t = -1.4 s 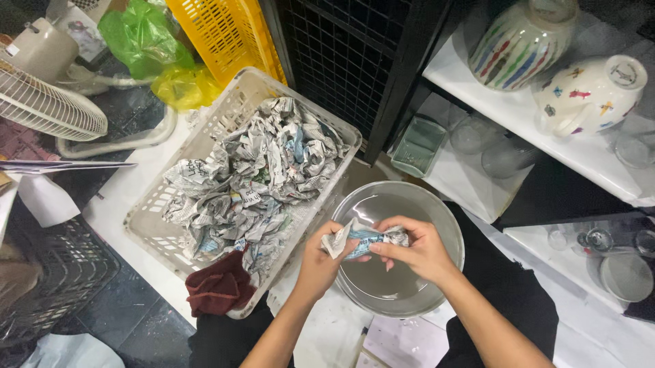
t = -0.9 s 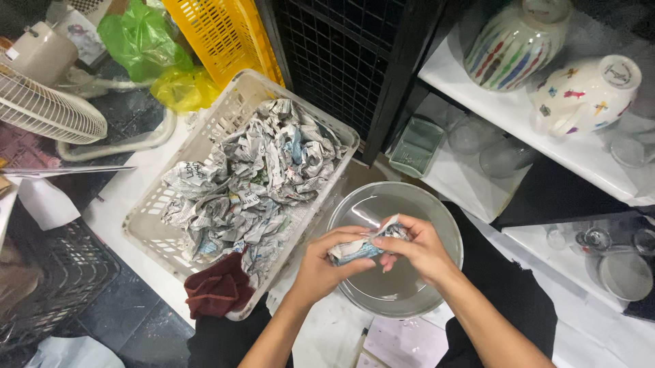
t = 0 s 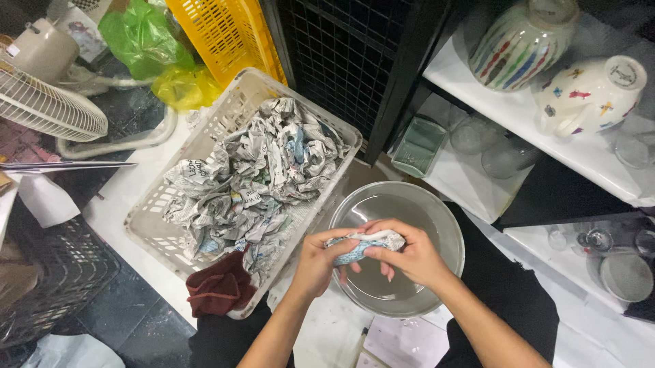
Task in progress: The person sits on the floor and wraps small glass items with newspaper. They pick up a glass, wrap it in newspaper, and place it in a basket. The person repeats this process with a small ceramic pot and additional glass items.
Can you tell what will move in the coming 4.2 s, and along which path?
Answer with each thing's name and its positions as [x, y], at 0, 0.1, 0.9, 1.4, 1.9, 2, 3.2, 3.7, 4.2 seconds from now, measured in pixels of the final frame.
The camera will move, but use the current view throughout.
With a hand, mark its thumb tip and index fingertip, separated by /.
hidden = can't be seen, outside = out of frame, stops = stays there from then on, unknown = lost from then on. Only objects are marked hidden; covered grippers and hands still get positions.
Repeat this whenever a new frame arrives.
small newspaper-wrapped bundle with blue print: [363, 245] [364, 244] [370, 255] [378, 273] [374, 271] [377, 268] [359, 266] [364, 286] [339, 276]
left hand: [352, 242]/[362, 233] [354, 241]/[364, 233] [366, 246]/[368, 246] [382, 268]/[386, 280] [377, 285]/[385, 270] [382, 280]/[388, 267] [373, 272]/[372, 264] [376, 284]/[382, 276] [359, 281]/[370, 259]
right hand: [371, 252]/[368, 237] [371, 247]/[370, 236] [380, 235]/[379, 239] [376, 246]/[382, 221] [362, 267]/[351, 259] [358, 269]/[352, 254] [361, 280]/[360, 246] [362, 281]/[351, 270] [351, 275]/[332, 259]

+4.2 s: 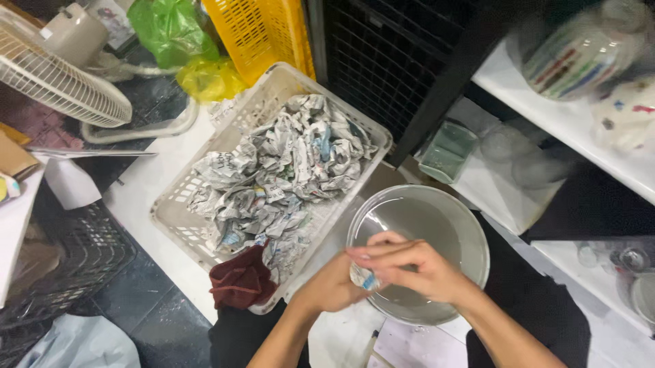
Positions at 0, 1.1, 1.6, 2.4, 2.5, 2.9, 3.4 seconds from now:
small newspaper-wrapped bundle with blue print: [364, 276] [294, 242] [292, 254] [294, 245] hidden hidden hidden
left hand: [384, 282]/[395, 260] [290, 264]/[284, 249] [267, 261]/[269, 261] [280, 224]/[279, 229] [288, 214]/[288, 214] [299, 212]/[290, 197] [302, 208]/[271, 172]
right hand: [377, 275]/[358, 259] [302, 240]/[301, 223] [304, 243]/[304, 237] [295, 229]/[300, 224] [296, 219]/[299, 215] [305, 195]/[304, 187] [301, 184]/[305, 177]

